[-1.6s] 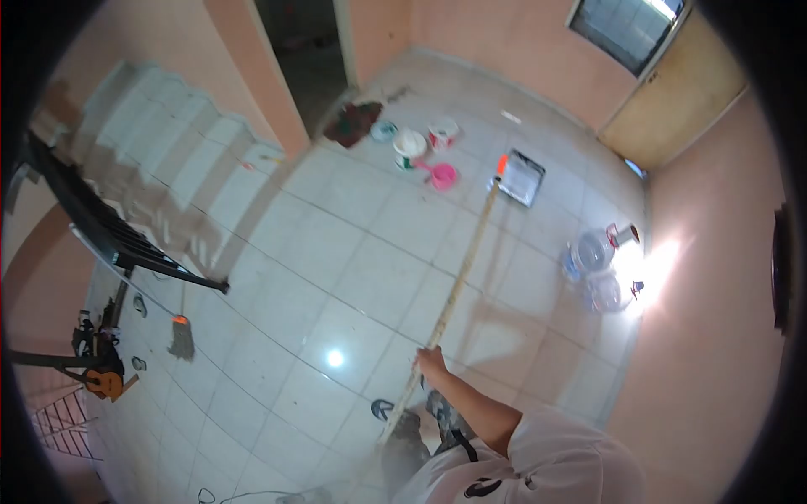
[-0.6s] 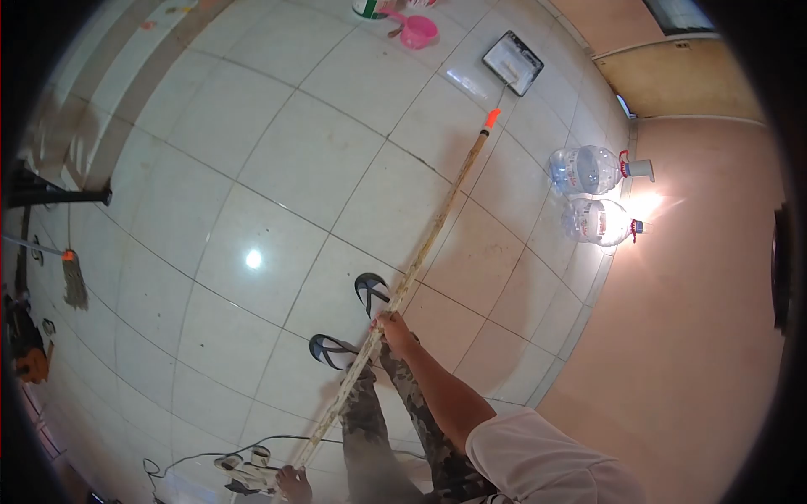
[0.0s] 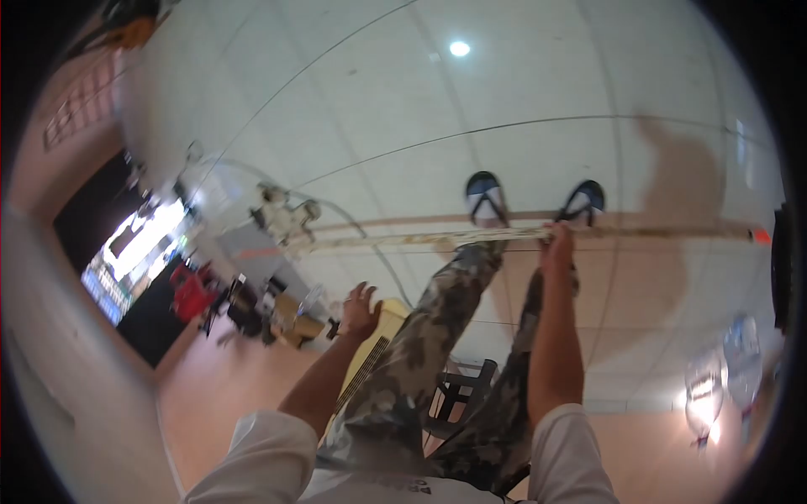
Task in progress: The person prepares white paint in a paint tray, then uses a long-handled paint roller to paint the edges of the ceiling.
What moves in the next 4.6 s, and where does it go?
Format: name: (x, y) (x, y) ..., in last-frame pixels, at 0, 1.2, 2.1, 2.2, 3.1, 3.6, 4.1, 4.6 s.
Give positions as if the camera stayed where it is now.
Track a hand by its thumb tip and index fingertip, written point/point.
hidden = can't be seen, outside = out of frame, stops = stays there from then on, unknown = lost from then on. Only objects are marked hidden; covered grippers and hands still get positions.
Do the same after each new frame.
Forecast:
long-handled paint roller: (530, 233) (545, 192) hidden hidden hidden hidden hidden hidden
left hand: (381, 303)/(374, 287) (385, 320)/(382, 311) (417, 303)/(395, 252) (429, 271)/(397, 202) unknown
right hand: (556, 225)/(553, 225) (563, 177)/(562, 178) (707, 433)/(708, 425) (716, 439)/(717, 430) unknown

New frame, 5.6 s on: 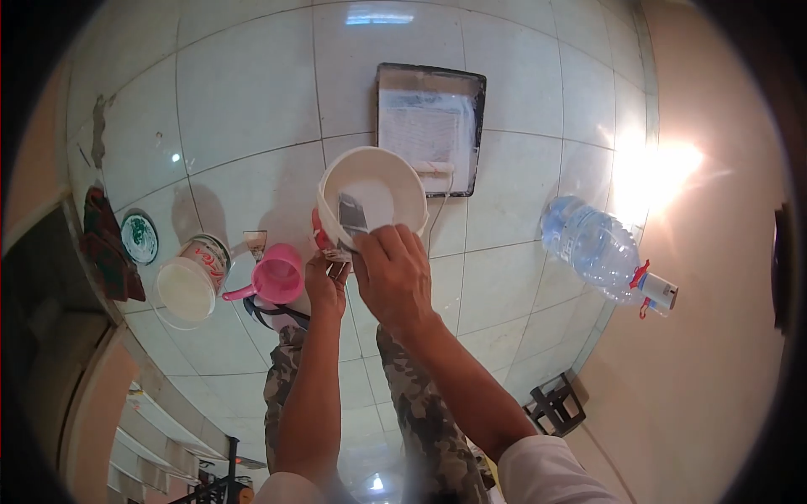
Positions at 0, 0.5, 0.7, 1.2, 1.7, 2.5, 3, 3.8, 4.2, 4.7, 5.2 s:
white paint bucket with red label: (368, 204) (373, 179) (369, 170) (365, 148) (370, 143) (375, 156) (376, 154) (377, 156) (372, 158) (375, 155) (370, 149)
left hand: (319, 254)/(323, 252) (337, 221)/(326, 226) (337, 202)/(320, 209) (344, 168)/(319, 171) (347, 165)/(324, 169) (351, 184)/(330, 189) (352, 186)/(331, 193) (348, 193)/(329, 199) (342, 198)/(325, 202) (347, 191)/(327, 197) (358, 172)/(331, 176)
right hand: (362, 254)/(362, 240) (409, 180)/(415, 167) (423, 156)/(430, 146) (447, 137)/(454, 130) (450, 134)/(457, 127) (446, 140)/(452, 134) (444, 140)/(448, 130) (437, 155)/(443, 141) (426, 160)/(434, 145) (432, 152)/(439, 136) (450, 143)/(456, 135)

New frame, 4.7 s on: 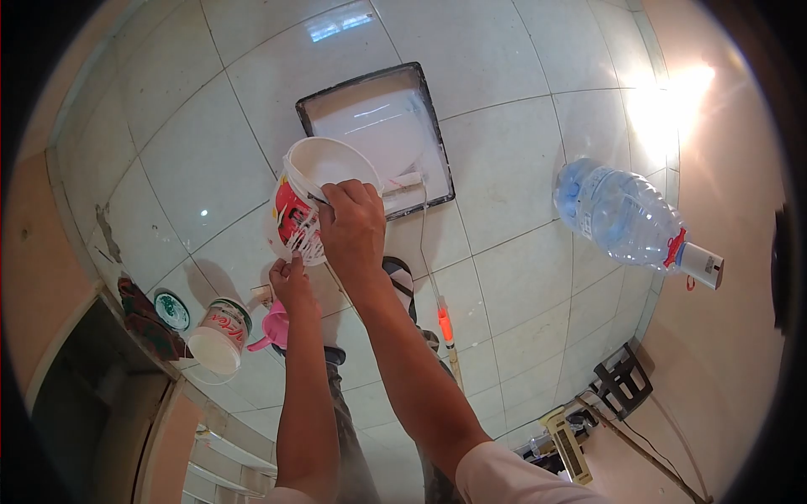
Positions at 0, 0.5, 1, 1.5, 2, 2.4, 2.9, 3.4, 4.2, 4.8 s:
white paint bucket with red label: (322, 199) (313, 196) (307, 178) (320, 187) (301, 195) (282, 230) (269, 276) (273, 292) (409, 430) (373, 496)
left hand: (296, 251)/(286, 258) (290, 236)/(274, 244) (281, 220)/(260, 226) (286, 241)/(280, 241) (295, 242)/(300, 231) (288, 255)/(293, 244) (303, 383)/(306, 370) (247, 422)/(249, 412) outside outside
right hand: (328, 207)/(328, 187) (356, 181)/(361, 168) (364, 175)/(374, 163) (325, 204)/(325, 187) (279, 252)/(279, 242) (262, 288)/(256, 283) (264, 325)/(259, 320) (275, 331)/(267, 323) (402, 476)/(417, 464) outside

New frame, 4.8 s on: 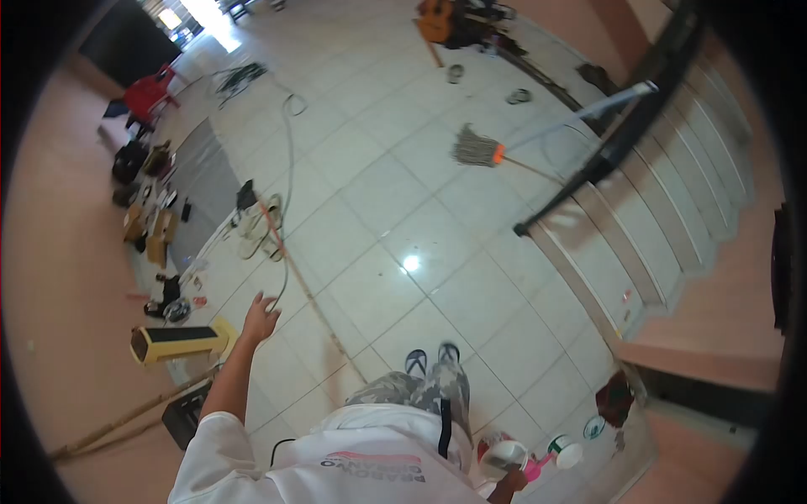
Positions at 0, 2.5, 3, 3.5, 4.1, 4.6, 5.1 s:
white paint bucket with red label: (502, 456) (390, 126) stops
string mop with blue handle: (555, 129) (555, 129) (555, 129) (555, 129) (567, 134) (557, 127) (645, 129)
left hand: (277, 311)/(274, 300) (215, 118)/(218, 117) (239, 105)/(241, 105) (344, 57)/(350, 53) (561, 70)/(566, 69) (604, 101)/(599, 107) (747, 140)/(729, 161)
right hand: (518, 460)/(514, 470) (372, 106)/(377, 106) (367, 118)/(375, 118) (337, 193)/(337, 205) (349, 209)/(342, 207) (354, 207)/(350, 205) (424, 382)/(422, 381)

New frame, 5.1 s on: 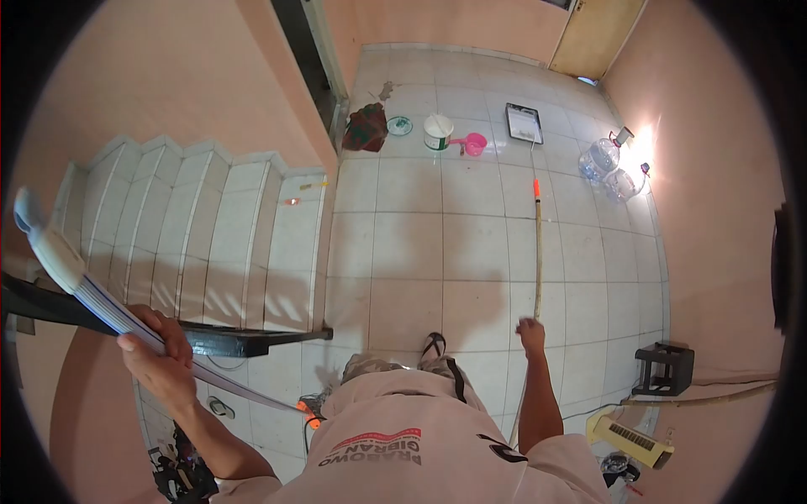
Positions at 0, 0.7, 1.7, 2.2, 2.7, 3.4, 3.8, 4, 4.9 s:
string mop with blue handle: (202, 372) (311, 32) outside outside (363, 15) (371, 27) stops
left hand: (117, 338)/(157, 319) outside outside unknown
right hand: (520, 322)/(519, 323) (544, 271)/(543, 276) (503, 81)/(503, 85) unknown

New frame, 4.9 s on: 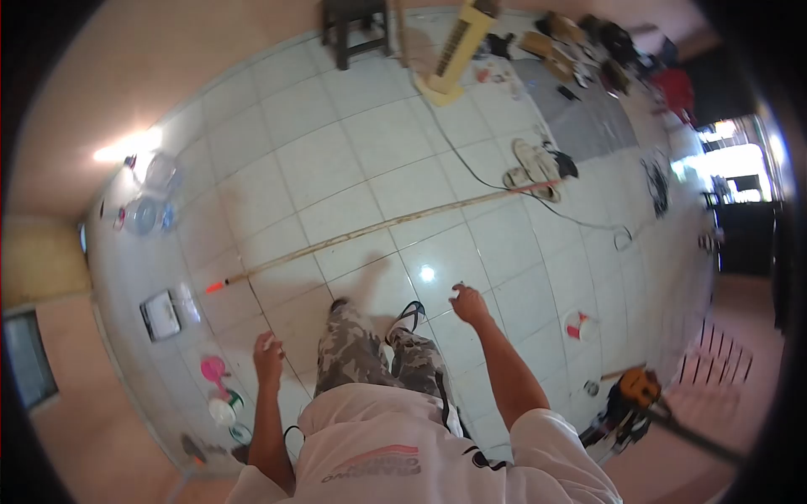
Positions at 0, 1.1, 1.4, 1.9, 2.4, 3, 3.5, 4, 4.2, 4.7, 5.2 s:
long-handled paint roller: (385, 224) (385, 250) (367, 252) (365, 259) (336, 224) (324, 207) (322, 192) (357, 160) (376, 152) (392, 159) (385, 135)
left hand: (275, 341)/(271, 332) (425, 280)/(412, 282) (426, 279)/(412, 280) (425, 281)/(408, 280) (416, 263)/(393, 277) (361, 229)/(323, 227) (361, 214)/(331, 214) (412, 176)/(380, 175) (458, 163)/(426, 161) (477, 177)/(446, 170) (479, 156)/(448, 153)
right hand: (451, 299)/(455, 287) (444, 213)/(438, 204) (441, 211)/(440, 206) (466, 213)/(461, 207) (490, 187)/(468, 174) (502, 189)/(471, 172) (523, 165)/(491, 147) (596, 116)/(560, 98) (645, 111)/(614, 91) (651, 135)/(624, 113) (668, 114)/(644, 91)

